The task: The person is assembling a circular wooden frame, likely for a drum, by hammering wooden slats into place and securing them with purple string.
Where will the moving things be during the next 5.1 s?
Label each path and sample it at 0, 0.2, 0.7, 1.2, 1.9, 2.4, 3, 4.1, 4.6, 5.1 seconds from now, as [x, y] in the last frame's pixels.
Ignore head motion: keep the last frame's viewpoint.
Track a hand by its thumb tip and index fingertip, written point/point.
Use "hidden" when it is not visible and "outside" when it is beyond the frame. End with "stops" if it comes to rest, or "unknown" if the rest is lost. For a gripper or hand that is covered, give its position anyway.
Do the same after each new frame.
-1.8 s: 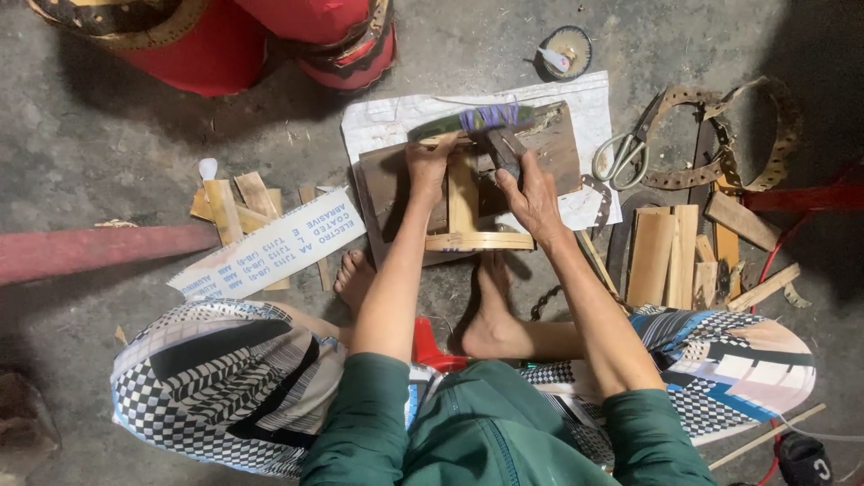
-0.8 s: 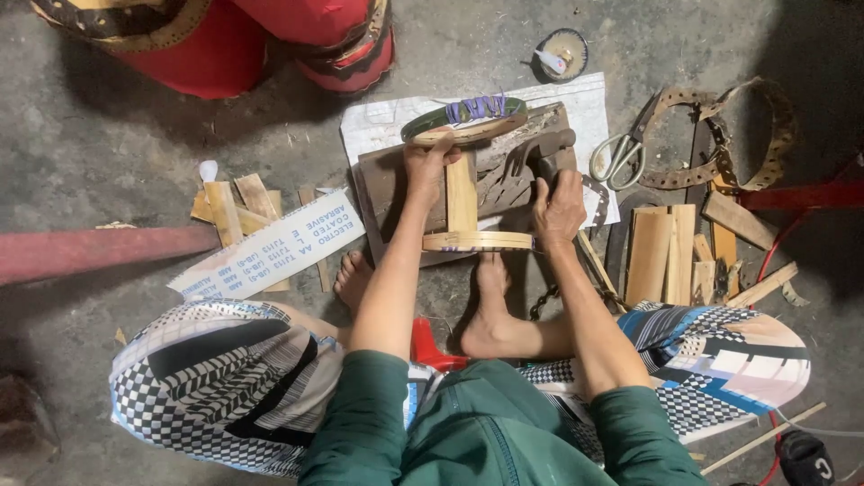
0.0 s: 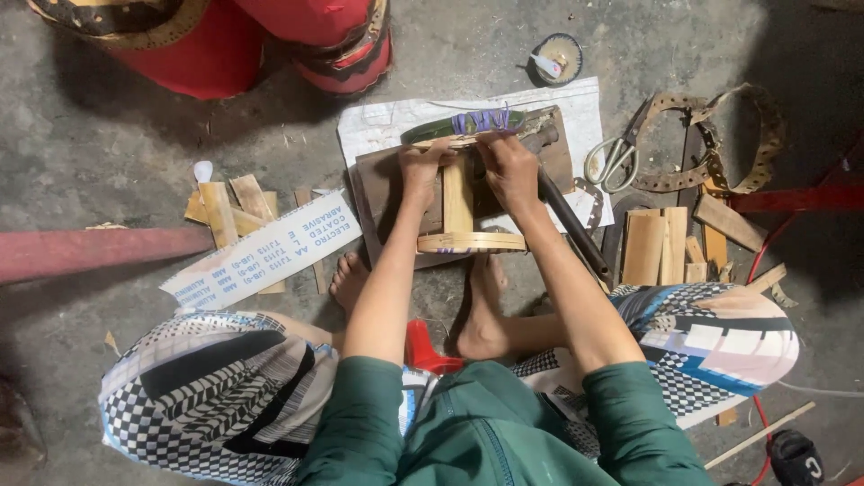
bamboo hoop drum frame with purple string: [459, 185] [453, 181] [457, 156] [473, 133] [455, 159] [455, 174] [453, 179] [435, 180] stops
claw hammer: [560, 205] [560, 205] [560, 205] [560, 205] [560, 205] [560, 205] [560, 205] [560, 205] [557, 200] [494, 172]
left hand: [449, 141]/[447, 143] [443, 135]/[439, 136] [462, 132]/[453, 118] [456, 124]/[452, 112] [457, 138]/[444, 130] [453, 139]/[439, 132] [452, 137]/[444, 132] [429, 133]/[417, 127] [428, 131]/[414, 130] [428, 137]/[420, 134]
right hand: [479, 146]/[480, 141] [463, 147]/[467, 133] [462, 134]/[460, 125] [475, 116]/[467, 106] [465, 138]/[458, 134] [487, 150]/[472, 144] [478, 197]/[482, 195] [515, 170]/[511, 158] [539, 191]/[555, 187] [481, 179]/[486, 172]

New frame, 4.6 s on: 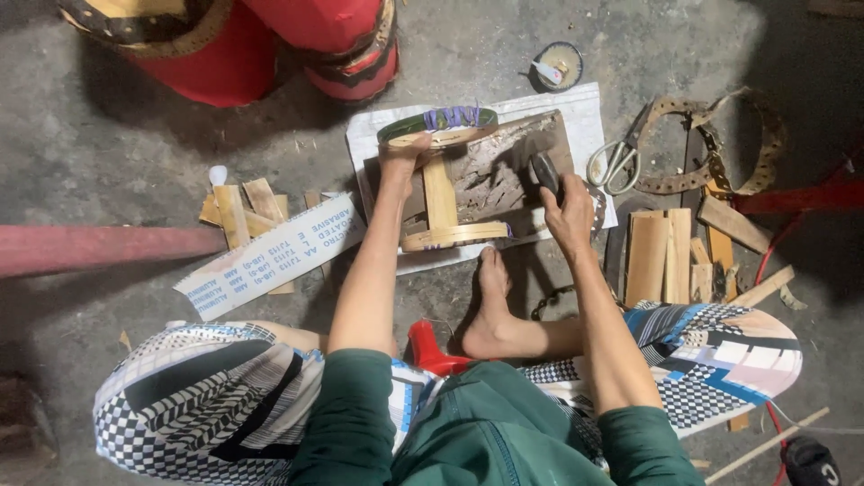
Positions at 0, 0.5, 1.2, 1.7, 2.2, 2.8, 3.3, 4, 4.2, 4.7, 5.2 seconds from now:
bamboo hoop drum frame with purple string: [441, 181] [440, 179] [441, 186] [439, 185] [439, 185] [437, 184] [437, 182] [441, 187] [440, 189] [441, 192] [438, 198]
claw hammer: [559, 196] [494, 167] [479, 166] [474, 158] [473, 158] [471, 157] [470, 152] [471, 155] [467, 159] [541, 188] [561, 199]
right hand: [541, 190]/[558, 185] [484, 177]/[489, 171] [476, 172]/[479, 163] [474, 172]/[480, 166] [475, 174]/[480, 167] [472, 169]/[479, 167] [482, 171]/[485, 157] [476, 174]/[482, 162] [473, 169]/[478, 160] [540, 203]/[546, 200] [534, 175]/[548, 174]

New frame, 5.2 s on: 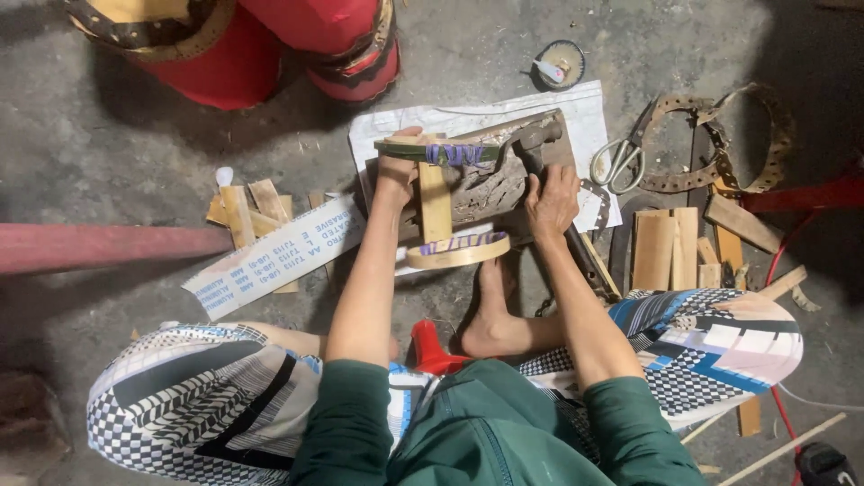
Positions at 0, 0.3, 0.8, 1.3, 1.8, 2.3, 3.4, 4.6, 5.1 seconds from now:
bamboo hoop drum frame with purple string: [436, 200] [450, 179] [469, 215] [479, 240] [496, 264] [479, 224] [470, 265] [533, 360] [554, 338]
claw hammer: [553, 200] [556, 192] [623, 220] stops
left hand: [429, 134]/[420, 126] [426, 123]/[419, 114] [469, 141]/[463, 129] [482, 162]/[479, 124] [516, 195]/[505, 144] [485, 172]/[468, 125] [493, 190]/[490, 154] [554, 338]/[585, 279] [582, 423]/[621, 408]
right hand: [532, 176]/[546, 175] [531, 177]/[554, 169] [497, 175]/[502, 158] [512, 179]/[514, 155] [532, 199]/[536, 148] [523, 194]/[522, 155] [492, 204]/[495, 167] [576, 311]/[598, 273] [611, 355]/[619, 352]

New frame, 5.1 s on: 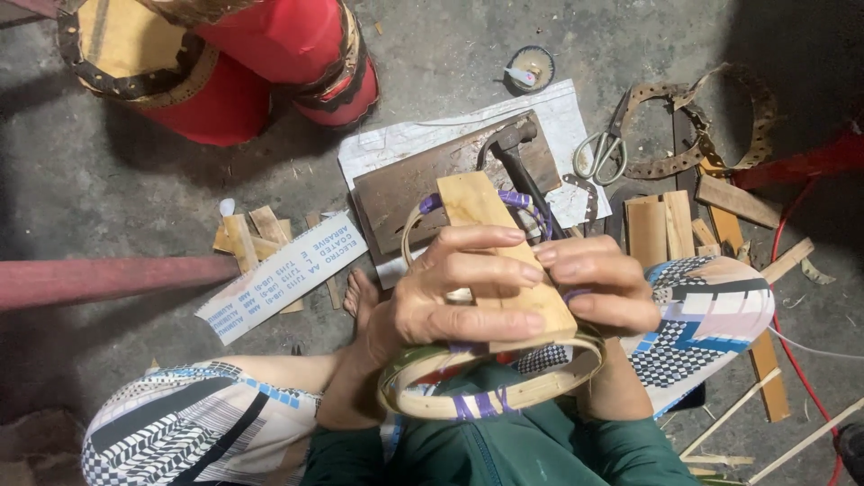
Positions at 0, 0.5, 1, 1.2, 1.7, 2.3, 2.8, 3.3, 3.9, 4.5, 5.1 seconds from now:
bamboo hoop drum frame with purple string: [497, 297] [473, 273] [445, 193] [446, 195] [462, 192] [473, 187] [440, 186] [414, 188] [398, 206] [434, 219] [450, 242]
claw hammer: [522, 178] [522, 178] [522, 178] [522, 178] [522, 178] [522, 178] [522, 178] [535, 184] [587, 167] [598, 184] [594, 201]
left hand: [518, 367]/[539, 341] [493, 221]/[485, 187] [420, 152]/[391, 136] [415, 158]/[390, 141] [431, 165]/[412, 141] [454, 174]/[432, 145] [420, 176]/[399, 152] [379, 157]/[359, 138] [360, 164]/[370, 169] [415, 161]/[420, 167] [445, 181]/[460, 193]
right hand: [561, 312]/[565, 308] [486, 214]/[499, 181] [521, 161]/[498, 146] [503, 164]/[494, 142] [520, 156]/[511, 138] [533, 150]/[521, 133] [497, 153]/[483, 138] [537, 169]/[550, 153] [559, 200]/[574, 199] [571, 220]/[593, 220] [492, 174]/[491, 132]

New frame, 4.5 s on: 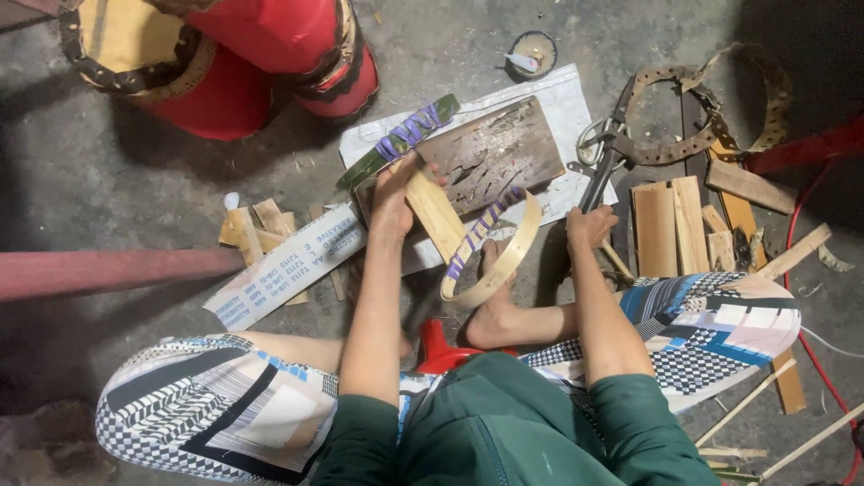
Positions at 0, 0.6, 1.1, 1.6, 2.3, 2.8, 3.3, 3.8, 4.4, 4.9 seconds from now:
bamboo hoop drum frame with purple string: [436, 209] [451, 232] [455, 231] [438, 193] [428, 182] [405, 167] [414, 174] [423, 187] [415, 194] [414, 205]
claw hammer: [603, 173] [597, 189] stops
wide pale wooden slat: [655, 229] [655, 229] [655, 229] [655, 229] [655, 229] [655, 229] [655, 229] [655, 229] [615, 164] [465, 174]
left hand: [415, 152]/[421, 158] [446, 171]/[462, 183] [448, 169]/[453, 169] [408, 146]/[413, 153] [399, 137]/[406, 144] [389, 124]/[396, 135] [396, 126]/[407, 137] [407, 152]/[415, 161] [402, 160]/[408, 165] [401, 177]/[396, 171]
right hand: [577, 210]/[600, 210] [490, 161]/[488, 118] [524, 144]/[527, 88] [521, 177]/[516, 175] [466, 217]/[474, 206] [671, 216]/[677, 215] [665, 241]/[678, 233] [674, 230]/[675, 232] [626, 153]/[632, 149] [482, 171]/[483, 159]

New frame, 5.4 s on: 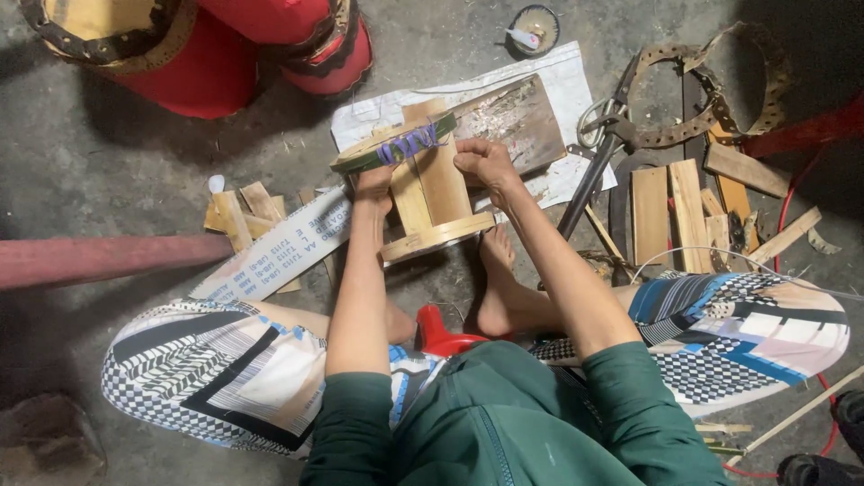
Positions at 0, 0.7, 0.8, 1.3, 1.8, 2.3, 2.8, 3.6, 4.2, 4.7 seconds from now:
bamboo hoop drum frame with purple string: [410, 196] [400, 174] [397, 175] [408, 175] [383, 178] [424, 191] [453, 201] [440, 212] [429, 199] [437, 214]
wide pale wooden slat: [437, 162] [699, 194] [726, 203] [815, 197] [756, 268] [732, 254] stops
wide tan wooden slat: [651, 216] [651, 216] [651, 216] [651, 216] [651, 216] [651, 216] [537, 108] [496, 125] [485, 132] [489, 152]
left hand: [402, 153]/[387, 134] [397, 135]/[393, 140] [391, 136]/[385, 144] [409, 135]/[408, 138] [386, 132]/[393, 141] [429, 145]/[432, 151] [450, 133]/[448, 132] [429, 111]/[410, 87] [402, 110]/[407, 108] [460, 113]/[440, 129]
right hand: [453, 158]/[454, 146] [717, 200]/[715, 189] [747, 206]/[748, 199] [835, 194]/[814, 181] [698, 252]/[711, 245] [667, 207]/[670, 212] [562, 160]/[563, 146] [513, 178]/[512, 166] [509, 173]/[504, 165] [509, 200]/[508, 189]

